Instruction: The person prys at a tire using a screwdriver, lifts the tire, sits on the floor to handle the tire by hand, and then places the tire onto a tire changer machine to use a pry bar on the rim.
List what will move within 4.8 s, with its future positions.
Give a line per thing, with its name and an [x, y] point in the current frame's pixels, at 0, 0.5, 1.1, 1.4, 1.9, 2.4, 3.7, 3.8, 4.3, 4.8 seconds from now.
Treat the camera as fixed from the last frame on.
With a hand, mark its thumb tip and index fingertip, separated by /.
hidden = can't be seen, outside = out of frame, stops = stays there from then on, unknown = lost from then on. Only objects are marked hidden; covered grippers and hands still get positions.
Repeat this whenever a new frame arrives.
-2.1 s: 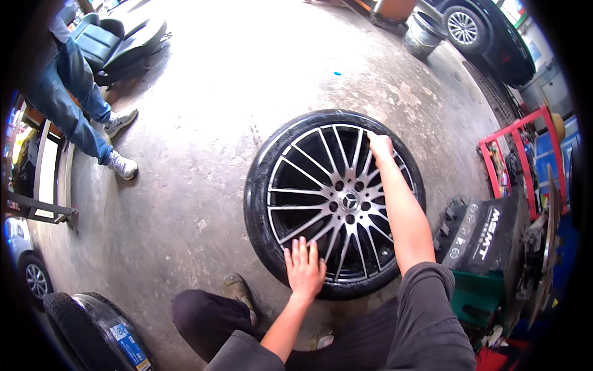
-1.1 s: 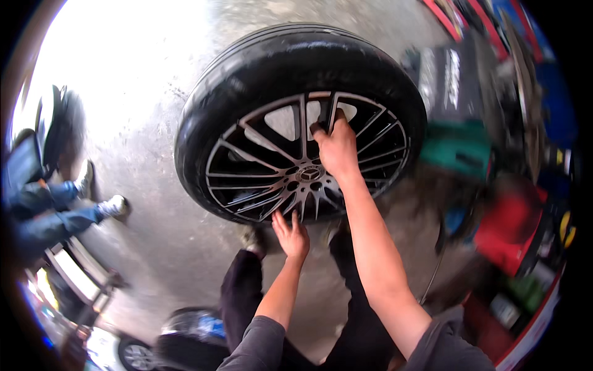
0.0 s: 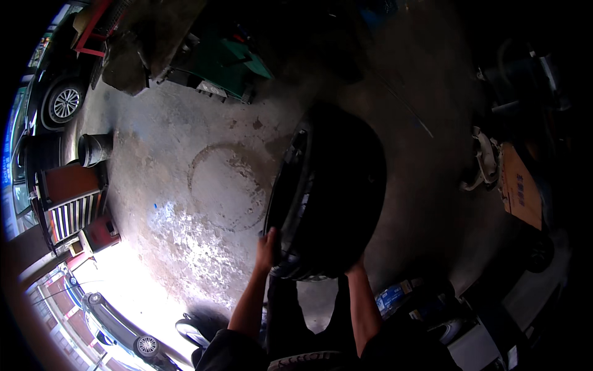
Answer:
black tire on multi-spoke alloy wheel: [326, 192] [295, 170] [272, 130] [288, 127] [276, 123] [277, 105] [291, 83] [290, 85] [287, 92] [288, 90]
metal bead breaker arm with blade and long handle: [378, 82] [378, 82] [378, 82] [378, 82] [378, 82] [378, 82] [362, 46] stops
left hand: [270, 226]/[280, 238] [244, 161]/[258, 173] [232, 135]/[246, 143] [243, 133]/[253, 150] [224, 135]/[239, 146] [260, 100]/[269, 75] [276, 61]/[291, 47] [274, 65]/[289, 50] [265, 77]/[282, 58] [268, 74]/[284, 57]
right hand: [350, 238]/[344, 230] [339, 188]/[329, 184] [306, 131]/[333, 132] [346, 123]/[348, 131] [314, 130]/[319, 130] [311, 115]/[317, 119] outside outside outside/[395, 2] outside

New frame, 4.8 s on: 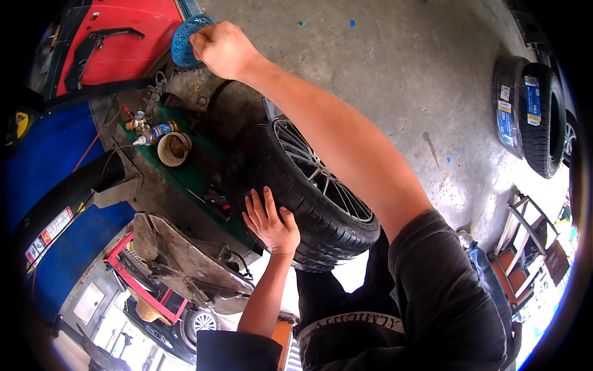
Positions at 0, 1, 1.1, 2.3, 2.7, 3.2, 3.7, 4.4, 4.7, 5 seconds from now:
black tire on multi-spoke alloy wheel: [302, 193] [296, 200] [297, 201] [292, 210] [287, 218] [283, 214] [285, 209] [307, 220] [314, 231] [325, 207]
metal bead breaker arm with blade and long handle: [263, 96] [260, 107] [262, 107] [262, 107] [224, 153] [242, 126] [252, 107] [265, 87] [274, 92] [274, 92]
left hand: [281, 208]/[266, 187] [281, 220]/[268, 198] [281, 220]/[268, 198] [275, 225]/[266, 205] [282, 220]/[272, 201] [292, 215]/[280, 196] [291, 215]/[277, 195] [337, 248]/[324, 232] [346, 268]/[333, 257] [312, 281]/[307, 270]
right hand: [195, 40]/[200, 54] [228, 62]/[226, 61] [254, 74]/[251, 67] [350, 207]/[353, 198] [189, 141]/[207, 134] [211, 66]/[220, 71] [214, 37]/[223, 42] [196, 6]/[222, 4] [333, 132]/[335, 126] [369, 211]/[368, 207]

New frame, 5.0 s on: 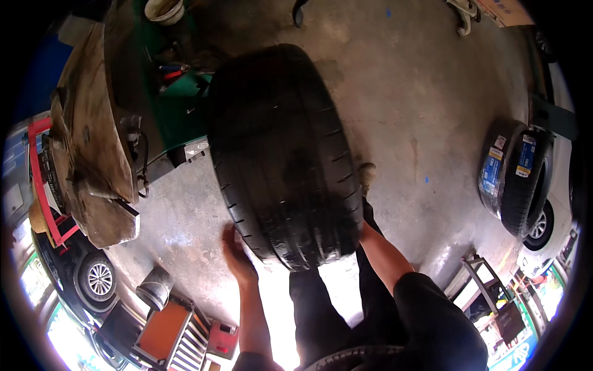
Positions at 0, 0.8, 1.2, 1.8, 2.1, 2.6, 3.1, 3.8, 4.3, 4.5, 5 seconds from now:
black tire on multi-spoke alloy wheel: [284, 158] [270, 154] [303, 118] [284, 81] [281, 78] [279, 81] [281, 86] [287, 90] [284, 78] [279, 74] [285, 68]
metal bead breaker arm with blade and long handle: [299, 7] [299, 7] [299, 7] outside outside outside outside [264, 19] [274, 7] [283, 6] outside
left hand: [230, 246]/[229, 229] [282, 219]/[259, 185] [276, 177]/[251, 142] [223, 69]/[214, 50] [227, 69]/[217, 48] [226, 65]/[218, 46] [225, 64]/[219, 42] [218, 63]/[213, 43] [233, 59]/[225, 37] [240, 63]/[232, 36] [253, 50]/[242, 27]
right hand: [330, 192]/[328, 191] [342, 146]/[317, 160] [368, 75]/[364, 80] unknown

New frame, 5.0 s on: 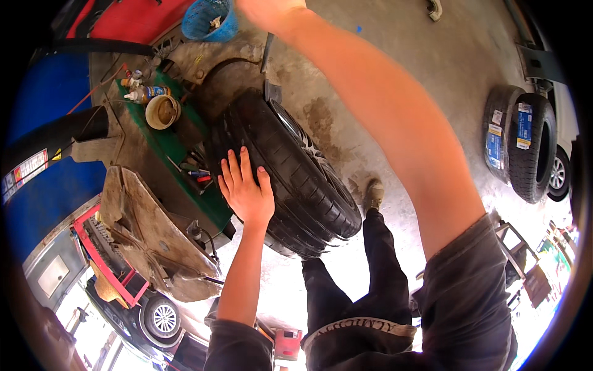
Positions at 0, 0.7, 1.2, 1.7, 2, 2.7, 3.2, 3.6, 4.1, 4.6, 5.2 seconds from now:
black tire on multi-spoke alloy wheel: [285, 174] [305, 201] [293, 196] [308, 203] [308, 188] [288, 172] [285, 171] [289, 173] [289, 176] [283, 184] [281, 175]
metal bead breaker arm with blade and long handle: [264, 69] [275, 62] [275, 62] [275, 62] [275, 62] [266, 60] [266, 64] [263, 64] [255, 86] [261, 83] [263, 74]
left hand: [259, 168]/[243, 148] [287, 255]/[261, 240] [300, 260]/[307, 249] [276, 243]/[264, 227] [260, 203]/[248, 183] [235, 177]/[227, 159] [228, 164]/[223, 146] [228, 163]/[224, 145] [228, 171]/[221, 153] [226, 169]/[218, 151] [241, 161]/[232, 144]
right hand: [248, 4]/[251, 2] [351, 129]/[354, 131] [340, 192]/[339, 189] [333, 212]/[340, 222] [339, 140]/[345, 145] outside outside outside [209, 15]/[219, 32] [197, 37]/[205, 54] outside/[255, 8]

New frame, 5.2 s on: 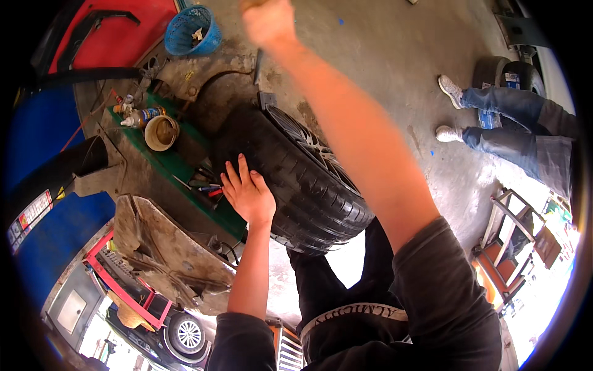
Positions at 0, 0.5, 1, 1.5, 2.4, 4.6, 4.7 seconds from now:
black tire on multi-spoke alloy wheel: [292, 179] [296, 172] [304, 170] [302, 161] [299, 161] [271, 156] [274, 151]
metal bead breaker arm with blade and long handle: [258, 82] [259, 75] [261, 69] [260, 69] [258, 69] [254, 82] [258, 78]
left hand: [252, 171]/[239, 156] [264, 164]/[249, 147] [274, 159]/[258, 144] [272, 151]/[254, 140] [273, 150]/[256, 137] [239, 106]/[252, 103] [239, 108]/[251, 105]
right hand: [244, 6]/[245, 19] outside/[268, 8] outside/[276, 2] outside/[273, 11] outside/[268, 9] [253, 7]/[249, 15] [251, 8]/[249, 17]

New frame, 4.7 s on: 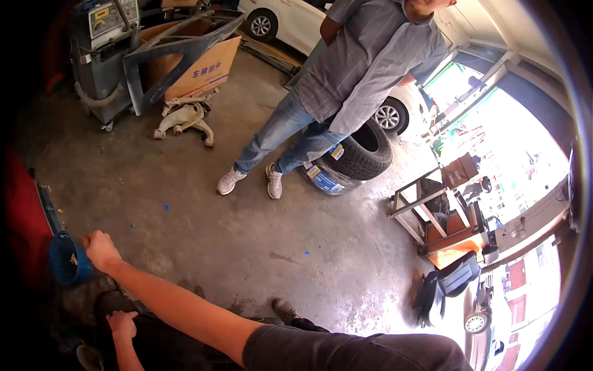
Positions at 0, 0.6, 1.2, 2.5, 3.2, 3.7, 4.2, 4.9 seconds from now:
black tire on multi-spoke alloy wheel: [176, 347] [193, 349] [199, 360] [236, 366] [224, 358] [207, 361] [200, 361] [206, 361]
metal bead breaker arm with blade and long handle: [125, 293] [121, 291] [129, 269] [134, 283] [134, 283] [126, 287] stops
left hand: [127, 323]/[135, 317] [185, 311]/[181, 319] [239, 356]/[233, 356] outside outside outside outside outside
right hand: [86, 239]/[89, 246] [107, 242]/[110, 241] [157, 182]/[162, 180] [262, 341]/[274, 345] [203, 329]/[209, 308] [82, 239]/[87, 244] [76, 241]/[85, 249] [85, 240]/[91, 246]

